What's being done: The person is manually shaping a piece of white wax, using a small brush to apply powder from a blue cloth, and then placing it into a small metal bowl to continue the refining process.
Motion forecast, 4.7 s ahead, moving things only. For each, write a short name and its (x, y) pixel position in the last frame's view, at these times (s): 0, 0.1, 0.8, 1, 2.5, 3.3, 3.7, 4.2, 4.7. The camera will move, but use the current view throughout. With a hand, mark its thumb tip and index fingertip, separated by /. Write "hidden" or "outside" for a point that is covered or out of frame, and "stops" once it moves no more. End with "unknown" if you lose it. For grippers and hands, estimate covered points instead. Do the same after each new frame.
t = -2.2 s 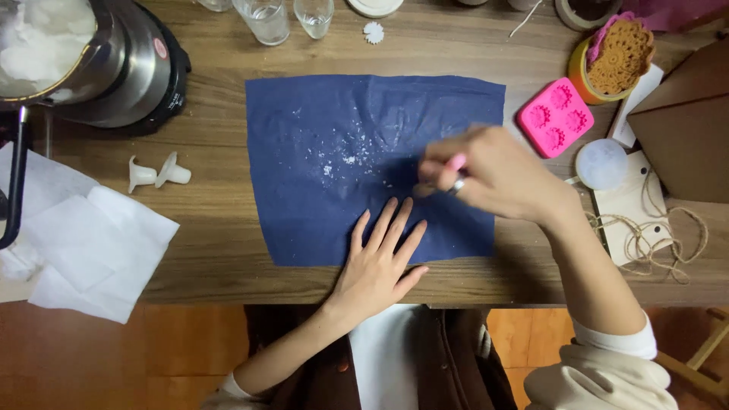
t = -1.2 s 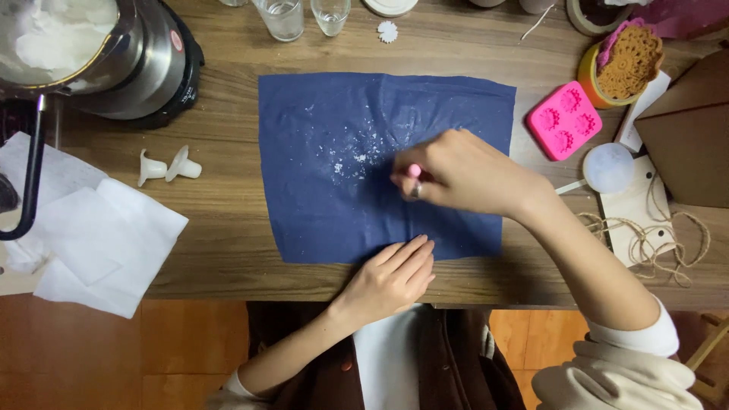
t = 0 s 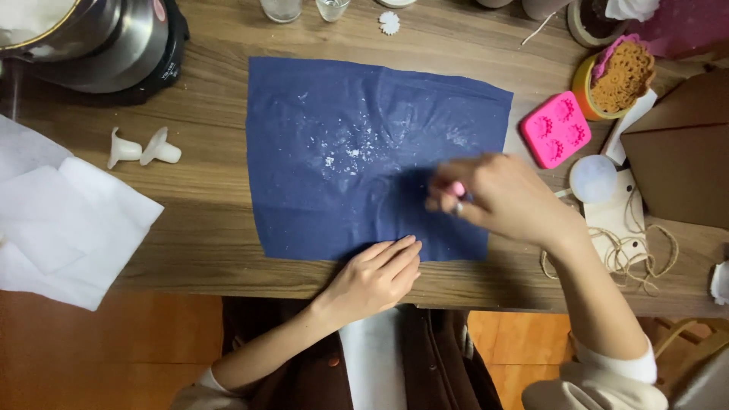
pink-handled makeup brush: (449, 194) (434, 171) (429, 164) (471, 139) (446, 149) (444, 204) (447, 198) (437, 195) (429, 157)
left hand: (416, 272)/(420, 259) (417, 272)/(420, 259) (425, 268)/(422, 221) (424, 266)/(421, 218) (424, 270)/(423, 224) stops
right hand: (432, 207)/(438, 193) (413, 190)/(420, 174) (409, 168)/(418, 173) (444, 132)/(450, 149) (418, 157)/(443, 168) (436, 207)/(431, 197) (443, 208)/(442, 194) (402, 185)/(411, 179) (416, 165)/(400, 148)

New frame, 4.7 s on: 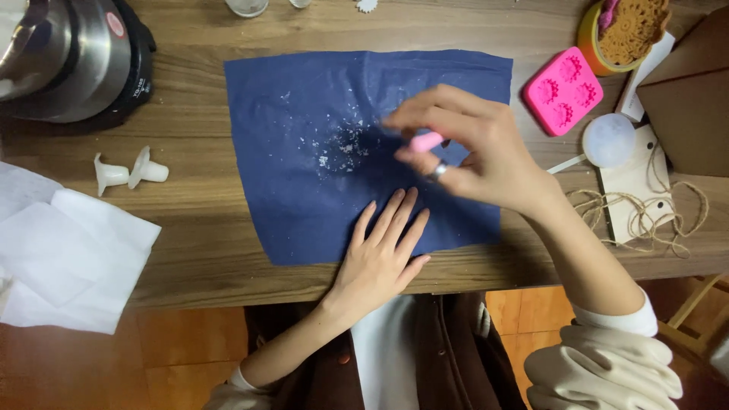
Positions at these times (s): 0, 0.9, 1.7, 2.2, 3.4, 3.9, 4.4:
pink-handled makeup brush: (423, 142) (451, 116) (403, 114) (369, 109) (300, 107) (327, 117) (296, 124)
right hand: (410, 154)/(391, 136) (412, 120)/(428, 133) (385, 123)/(392, 128) (352, 121)/(367, 123) (283, 117)/(297, 116) (300, 121)/(320, 129) (287, 132)/(306, 138)

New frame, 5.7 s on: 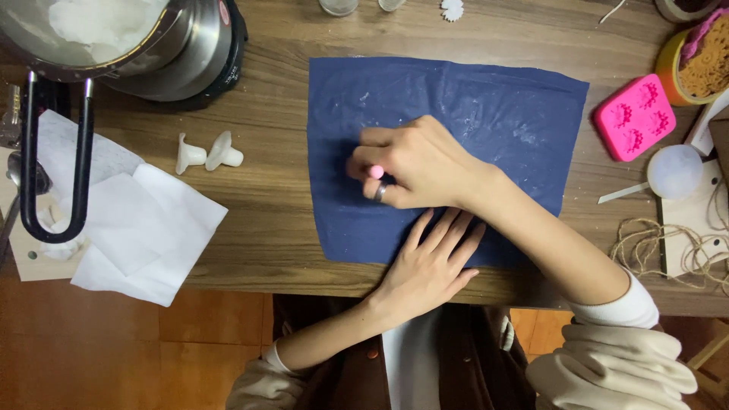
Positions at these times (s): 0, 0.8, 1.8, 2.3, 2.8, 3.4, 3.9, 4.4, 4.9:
pink-handled makeup brush: (370, 172) (379, 224) (470, 80) (443, 123) (431, 154) (452, 148) (449, 158) (490, 100) (471, 121)
left hand: (476, 268)/(482, 229) (468, 270)/(472, 241) (478, 270)/(484, 225) stops
right hand: (355, 175)/(379, 180) (360, 231)/(375, 228) (435, 70)/(452, 97) (415, 109)/(435, 137) (406, 144)/(428, 160) (422, 134)/(443, 155) (422, 149)/(436, 165) (451, 89)/(465, 108) (438, 113)/(449, 139)

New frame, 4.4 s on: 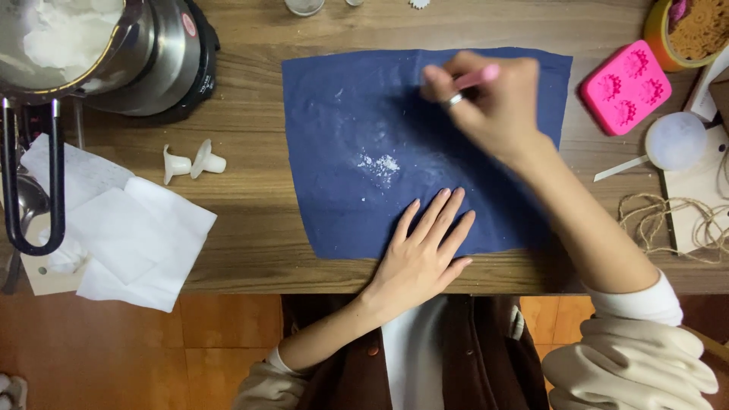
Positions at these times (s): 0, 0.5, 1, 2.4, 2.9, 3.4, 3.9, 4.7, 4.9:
pink-handled makeup brush: (460, 83) (442, 107) (441, 139) (413, 128) (407, 145) (376, 139) (373, 218) (401, 197) (408, 165)
left hand: (471, 256)/(474, 214) (470, 257)/(473, 212) (470, 255)/(473, 214) (469, 258)/(470, 214) (469, 256)/(472, 214) (468, 257)/(472, 216) (464, 260)/(461, 234) (468, 256)/(469, 220) (470, 256)/(475, 216)
right hand: (419, 76)/(436, 94) (407, 102)/(423, 127) (411, 132)/(435, 151) (387, 121)/(418, 142) (382, 141)/(408, 155) (355, 147)/(367, 148) (359, 229)/(361, 217) (395, 215)/(391, 206) (396, 193)/(396, 184)

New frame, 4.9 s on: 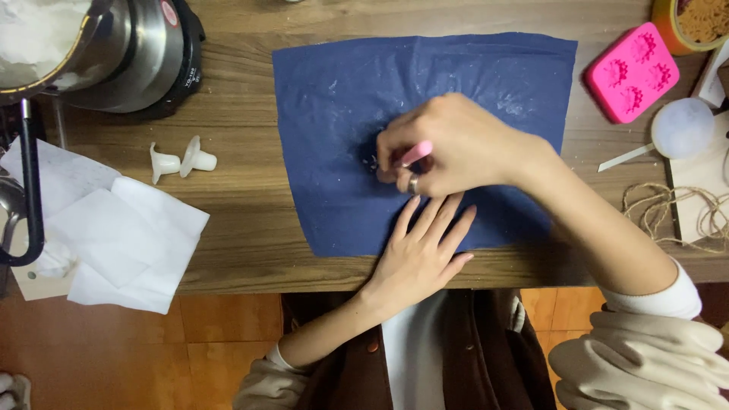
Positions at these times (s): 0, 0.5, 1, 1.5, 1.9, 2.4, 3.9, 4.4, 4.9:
pink-handled makeup brush: (408, 159) (375, 146) (415, 142) (509, 136) (505, 170) (474, 158) hidden (534, 147) (534, 147)
left hand: (472, 251)/(477, 209) (473, 250)/(477, 208) (474, 251)/(477, 208) (455, 259)/(466, 242) (356, 114)/(417, 89) (368, 101)/(412, 97) (380, 124)/(386, 72) (383, 128)/(389, 79) (370, 178)/(358, 143)
right hand: (395, 188)/(395, 179) (363, 172)/(379, 165) (392, 141)/(405, 148) (481, 112)/(468, 149) (448, 177)/(444, 183) (425, 167)/(421, 168) (427, 150)/(426, 103) (417, 129)/(412, 119) (429, 161)/(422, 145)

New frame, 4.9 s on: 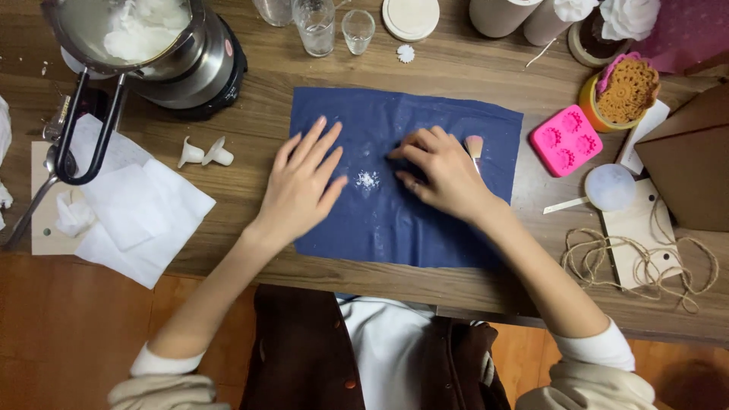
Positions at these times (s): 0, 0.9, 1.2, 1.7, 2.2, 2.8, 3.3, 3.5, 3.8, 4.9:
left hand: (348, 179)/(343, 152) (361, 185)/(360, 171) (365, 183)/(366, 175) (369, 186)/(371, 175) (370, 187)/(367, 174) (367, 178)/(369, 179) (367, 179)/(368, 182) (370, 181)/(367, 185) (344, 138)/(343, 150) unknown
right hand: (398, 176)/(393, 162) (381, 183)/(382, 169) (375, 180)/(378, 172) (378, 180)/(379, 173) (374, 186)/(377, 174) (372, 174)/(384, 182) (369, 175)/(385, 183) (370, 179)/(387, 184) (363, 133)/(369, 146) unknown

